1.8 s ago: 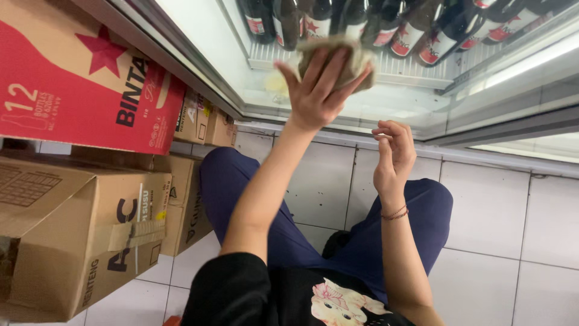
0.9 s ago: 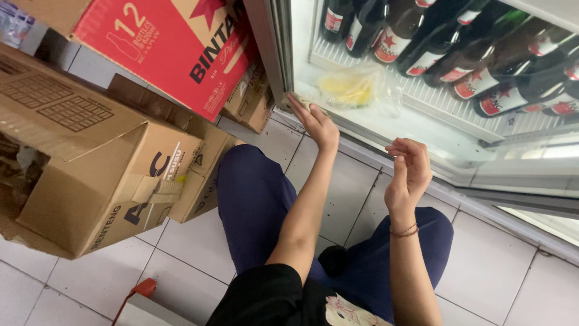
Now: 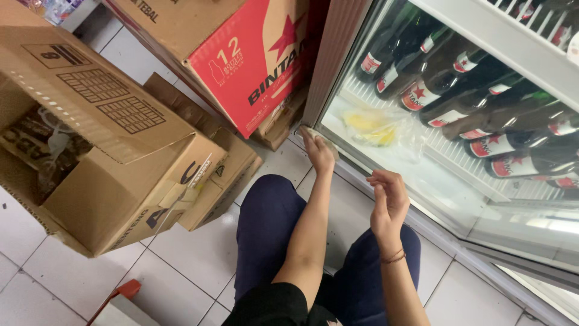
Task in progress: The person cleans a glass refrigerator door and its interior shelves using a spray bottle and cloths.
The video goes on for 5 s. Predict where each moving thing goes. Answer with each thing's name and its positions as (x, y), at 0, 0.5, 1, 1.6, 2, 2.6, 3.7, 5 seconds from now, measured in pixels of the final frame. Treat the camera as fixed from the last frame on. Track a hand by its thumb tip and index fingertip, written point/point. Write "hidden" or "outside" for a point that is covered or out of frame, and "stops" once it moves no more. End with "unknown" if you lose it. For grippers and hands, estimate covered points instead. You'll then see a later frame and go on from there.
olive green cloth: (322, 140) (328, 169) hidden hidden hidden hidden hidden hidden
left hand: (321, 135)/(307, 123) (308, 161)/(318, 140) unknown
right hand: (378, 184)/(375, 174) (371, 165)/(385, 119) unknown

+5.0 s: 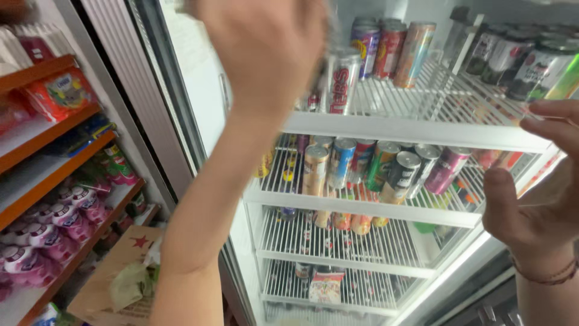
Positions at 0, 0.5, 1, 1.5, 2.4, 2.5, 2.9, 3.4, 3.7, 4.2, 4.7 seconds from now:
black and white checkered cloth: (324, 50) outside outside (466, 87) (476, 224) (468, 128) (396, 233) (335, 236) (198, 124) (235, 230) (286, 253)
left hand: (356, 27)/outside outside outside unknown
right hand: (489, 167)/(526, 134) (512, 141)/(551, 111) (560, 158)/outside outside (566, 260)/outside (545, 254)/(575, 239) (465, 240)/(492, 224) (377, 243)/(400, 228) (337, 237)/(356, 221) (299, 232)/(319, 217) (326, 261)/(348, 250)

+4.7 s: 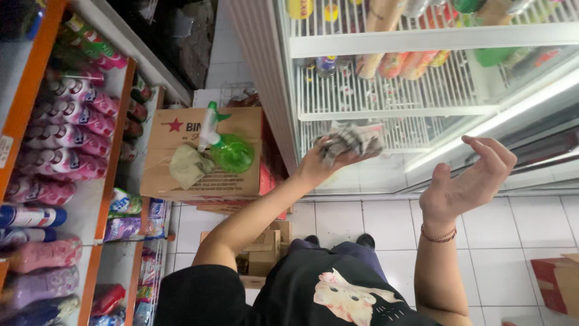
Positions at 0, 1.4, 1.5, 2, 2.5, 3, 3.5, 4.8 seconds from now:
black and white checkered cloth: (351, 143) (518, 137) (568, 84) (538, 146) outside (474, 107) (369, 144) (297, 166)
left hand: (335, 126)/(381, 135) (532, 146)/(575, 141) (575, 107)/outside (531, 151)/(573, 145) (577, 159)/outside (476, 140)/(509, 134) (382, 153)/(393, 153) (318, 171)/(316, 167)
right hand: (442, 160)/(474, 141) outside outside outside outside (566, 199)/outside (473, 207)/(478, 192) (374, 202)/(375, 194)

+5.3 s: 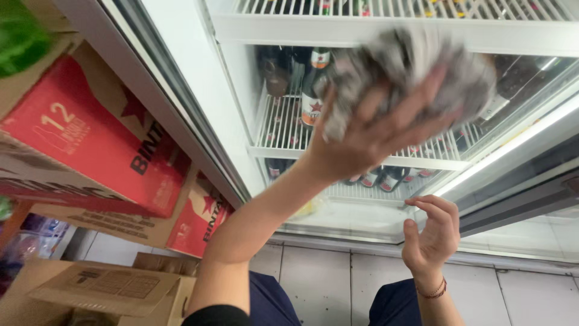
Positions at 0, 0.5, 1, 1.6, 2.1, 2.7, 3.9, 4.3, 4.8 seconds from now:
black and white checkered cloth: (407, 80) (529, 45) outside outside (566, 160) (447, 155) (295, 169) (279, 206) (253, 179)
left hand: (391, 132)/(421, 114) (475, 108)/(557, 97) outside outside (543, 186)/outside (446, 188)/(478, 196) (300, 187)/(307, 177) (294, 208)/(289, 201) (281, 179)/(265, 173)
right hand: (408, 215)/(416, 203) (498, 225)/(518, 214) outside (572, 254)/outside (549, 278)/(568, 270) (487, 266)/(498, 258) (365, 239)/(367, 230) (356, 240)/(356, 231) (345, 240)/(343, 231)

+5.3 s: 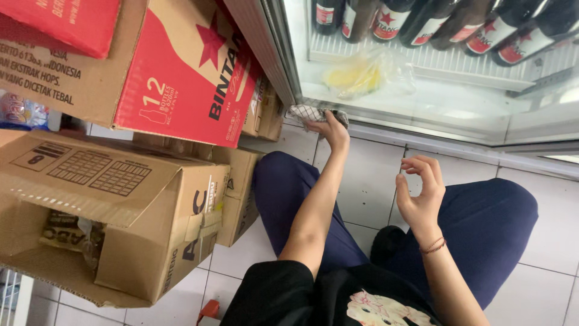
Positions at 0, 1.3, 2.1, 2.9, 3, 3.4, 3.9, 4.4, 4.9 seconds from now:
black and white checkered cloth: (317, 116) (477, 99) (486, 123) (437, 134) (453, 126) (553, 137) (448, 128) (378, 132) (465, 103)
left hand: (326, 108)/(299, 116) (464, 120)/(492, 110) (481, 132)/(518, 127) (438, 146)/(463, 144) (446, 139)/(473, 139) (534, 157)/(568, 155) (441, 147)/(457, 145) (380, 156)/(391, 136) (465, 171)/(444, 94)
right hand: (401, 174)/(404, 161) (468, 187)/(479, 176) (525, 170)/(538, 164) (550, 173)/(565, 164) (549, 173)/(564, 165) (556, 193)/(573, 185) (516, 173)/(527, 163) (431, 142)/(437, 128) (471, 157)/(433, 67)

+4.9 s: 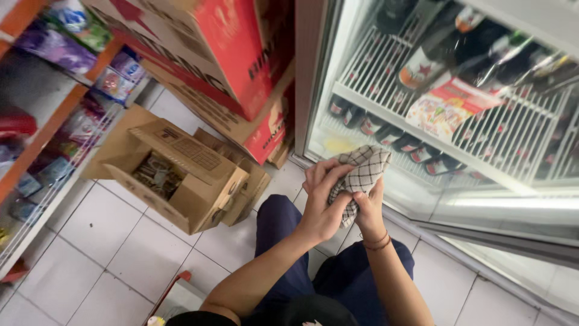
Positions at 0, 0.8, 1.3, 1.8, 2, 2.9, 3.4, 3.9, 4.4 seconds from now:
black and white checkered cloth: (362, 175) (239, 3) outside outside hidden hidden hidden hidden hidden
left hand: (350, 192)/(351, 169) outside outside outside outside unknown
right hand: (359, 193)/(366, 159) (222, 13)/outside outside outside unknown

